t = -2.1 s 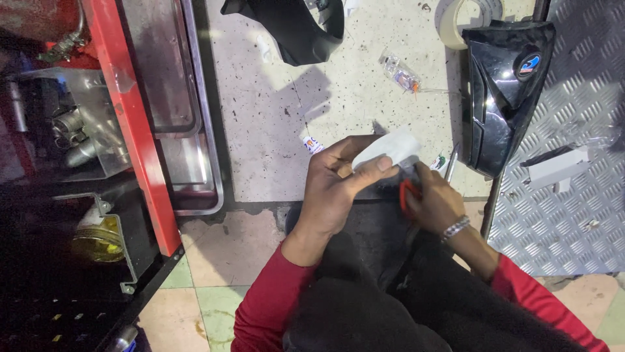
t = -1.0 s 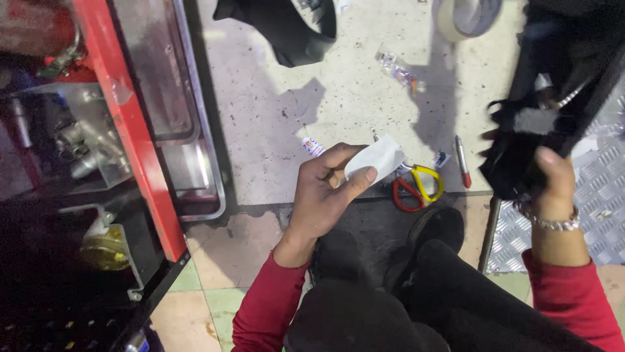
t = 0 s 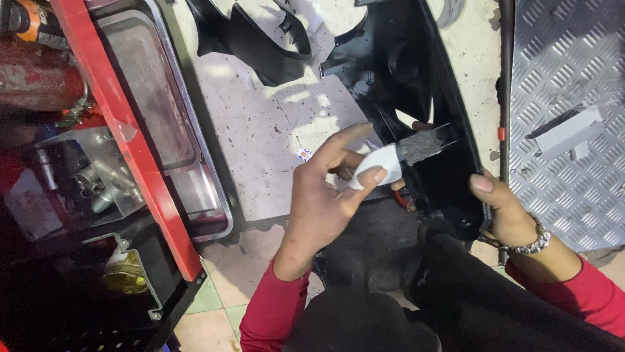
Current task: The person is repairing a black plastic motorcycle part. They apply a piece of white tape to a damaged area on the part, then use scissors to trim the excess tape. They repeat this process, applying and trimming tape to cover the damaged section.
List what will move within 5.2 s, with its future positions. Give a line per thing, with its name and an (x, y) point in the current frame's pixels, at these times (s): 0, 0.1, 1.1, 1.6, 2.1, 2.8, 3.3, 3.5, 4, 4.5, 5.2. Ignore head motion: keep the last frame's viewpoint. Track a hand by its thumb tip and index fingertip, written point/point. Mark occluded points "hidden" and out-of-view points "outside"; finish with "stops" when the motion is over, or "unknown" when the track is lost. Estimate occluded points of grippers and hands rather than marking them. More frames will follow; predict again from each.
glossy black motorcycle fairing panel: (420, 108) (409, 107) (376, 110) (369, 112) (366, 112) (364, 116) (360, 118) (360, 118) (361, 117) (354, 122) (349, 123)
piece of white tape: (379, 166) (378, 168) (387, 144) stops
left hand: (382, 169)/(371, 132) (382, 163)/(372, 130) (383, 167)/(375, 127) (381, 166)/(383, 149) (382, 167)/(380, 150) (378, 171)/(377, 155) (376, 171)/(377, 157) (375, 173)/(374, 156) (382, 166)/(378, 158) (388, 157)/(386, 152) (392, 163)/(382, 154)
right hand: (469, 178)/(421, 129) (452, 182)/(426, 129) (431, 195)/(420, 129) (424, 198)/(417, 127) (425, 196)/(420, 127) (423, 200)/(419, 129) (422, 201)/(415, 129) (420, 200)/(413, 130) stops

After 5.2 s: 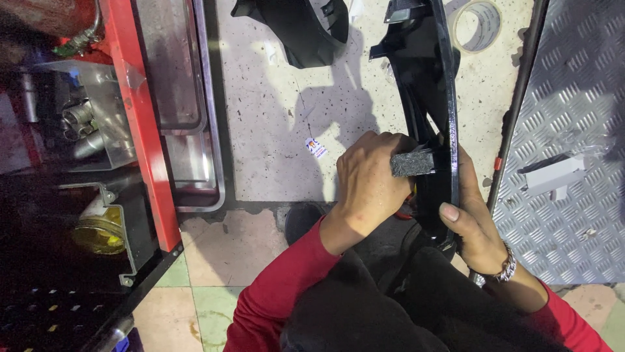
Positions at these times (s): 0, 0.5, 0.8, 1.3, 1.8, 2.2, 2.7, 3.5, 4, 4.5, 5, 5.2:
glossy black motorcycle fairing panel: (430, 110) (430, 111) (429, 110) (427, 110) (438, 110) (420, 116) (431, 115) (428, 118) (433, 118) (439, 118) stops
piece of white tape: (416, 147) (416, 148) (414, 148) (403, 147) (413, 149) (395, 150) (402, 152) (398, 158) stops
left hand: (415, 168)/(406, 156) (406, 165)/(400, 145) (414, 160)/(408, 147) (412, 152)/(400, 156) (418, 165)/(413, 147) (419, 149)/(405, 143) (403, 153)/(401, 136) (405, 150)/(393, 127) (404, 172)/(395, 126) (406, 175)/(402, 142) (396, 173)/(390, 137) (401, 177)/(392, 140)
right hand: (445, 205)/(440, 137) (445, 206)/(438, 137) (444, 209)/(439, 142) (442, 207)/(436, 142) (448, 211)/(446, 137) (442, 221)/(438, 139) (446, 218)/(442, 147) (457, 212)/(435, 143) (456, 225)/(440, 149) (454, 226)/(443, 149) (463, 224)/(443, 148) (459, 226)/(443, 156)

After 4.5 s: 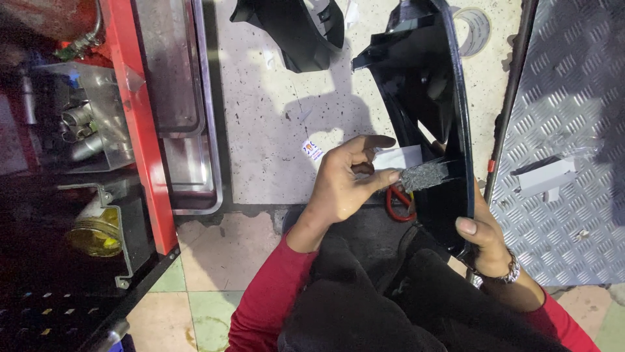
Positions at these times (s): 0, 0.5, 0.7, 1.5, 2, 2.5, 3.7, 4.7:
glossy black motorcycle fairing panel: (432, 119) (430, 119) (431, 119) (424, 119) (449, 112) (438, 114) (424, 124) (429, 128)
piece of white tape: (397, 158) (395, 160) (397, 160) (392, 158) (406, 156) (399, 154) (400, 166) (394, 175)
left hand: (400, 175)/(396, 142) (391, 173)/(385, 138) (396, 177)/(386, 141) (386, 175)/(382, 136) (389, 169)/(377, 121) (406, 170)/(416, 153) (390, 169)/(382, 162) (399, 161)/(395, 169)
right hand: (447, 223)/(436, 150) (456, 222)/(436, 149) (452, 224)/(436, 157) (433, 224)/(437, 144) (442, 213)/(450, 145) (449, 213)/(453, 150) (456, 225)/(437, 145) (464, 235)/(436, 154)

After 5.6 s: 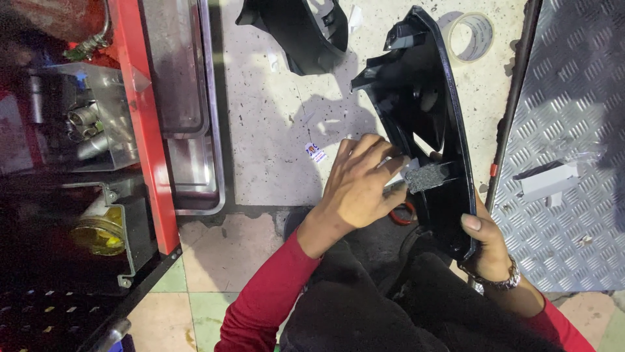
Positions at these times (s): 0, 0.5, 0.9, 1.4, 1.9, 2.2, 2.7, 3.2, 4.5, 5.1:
glossy black motorcycle fairing panel: (428, 127) (440, 128) (446, 180) (451, 170) (425, 189) (427, 187) (426, 199) (421, 206) (449, 185) (451, 181)
piece of white tape: (402, 173) (403, 172) (399, 212) (450, 185) (419, 159) (419, 158) (409, 176) (407, 194) (439, 200) (435, 199)
left hand: (404, 185)/(402, 166) (401, 183)/(398, 164) (419, 167)/(424, 155) (404, 149)/(393, 157) (400, 156)/(398, 145) (405, 174)/(404, 144) (395, 156)/(416, 144) (420, 169)/(418, 173) (412, 185)/(428, 162) (416, 206)/(421, 211)
right hand: (458, 218)/(440, 157) (473, 209)/(454, 180) (505, 176)/(419, 177) (462, 187)/(417, 176) (453, 200)/(425, 185) (455, 196)/(426, 186) (457, 208)/(427, 203) (449, 231)/(417, 173) (452, 268)/(431, 184) (468, 250)/(432, 183)

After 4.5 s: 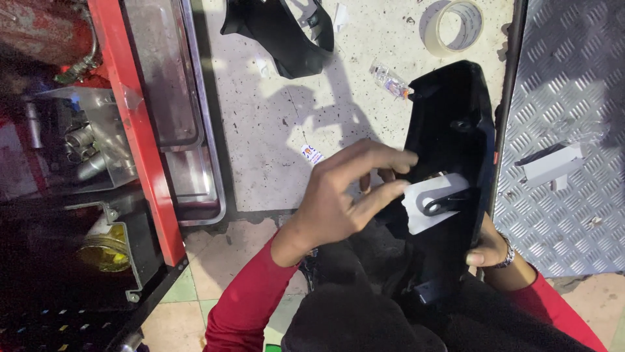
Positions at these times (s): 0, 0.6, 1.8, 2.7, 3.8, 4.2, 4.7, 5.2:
glossy black motorcycle fairing panel: (446, 181) (445, 179) (392, 199) (380, 194) (380, 194) (380, 194) (400, 212) (447, 161)
piece of white tape: (432, 201) (430, 199) (383, 183) (394, 201) (444, 184) hidden hidden hidden
small glue bottle: (311, 154) (311, 154) (311, 154) (311, 154) (311, 154) (312, 160) (353, 163) (420, 170)
left hand: (404, 187)/(418, 164) (410, 207)/(416, 212) (364, 186)/(356, 177) (387, 193)/(379, 189) (324, 167)/(315, 156) (319, 163)/(304, 156) (383, 196)/(389, 192) (434, 176)/(439, 170)
right hand: (456, 264)/(429, 180) (469, 247)/(428, 181) (429, 200)/(414, 194) (400, 204)/(400, 201) (442, 181)/(456, 175) (429, 191)/(434, 180) (421, 207)/(414, 194) (461, 167)/(434, 167)

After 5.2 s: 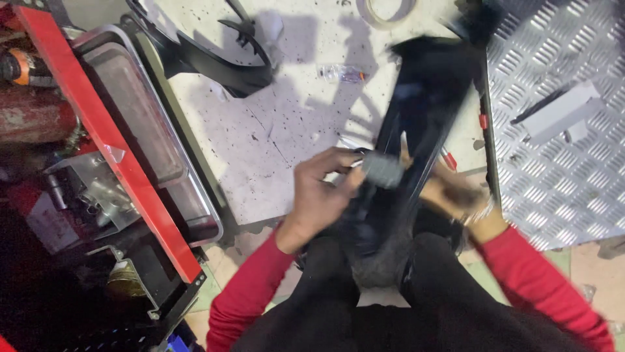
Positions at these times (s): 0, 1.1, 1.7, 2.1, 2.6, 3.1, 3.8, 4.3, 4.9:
glossy black motorcycle fairing panel: (415, 137) (395, 129) (383, 142) (374, 144) (376, 144) (372, 144) (372, 146) (376, 151) (379, 150)
small glue bottle: (353, 164) (348, 174) (366, 185) stops
left hand: (372, 168)/(372, 161) (353, 185)/(339, 165) (370, 195)/(361, 179) (374, 197)/(367, 173) (379, 193)/(367, 170) (358, 202)/(365, 172) (371, 197)/(365, 171) (375, 189)/(366, 172) (376, 190)/(364, 169)
right hand: (432, 140)/(411, 144) (408, 254)/(383, 170) (410, 258)/(387, 178) (418, 258)/(391, 169) (425, 259)/(413, 159) (424, 262)/(408, 163) (428, 265)/(411, 162) (426, 262)/(388, 187) (429, 262)/(389, 192)

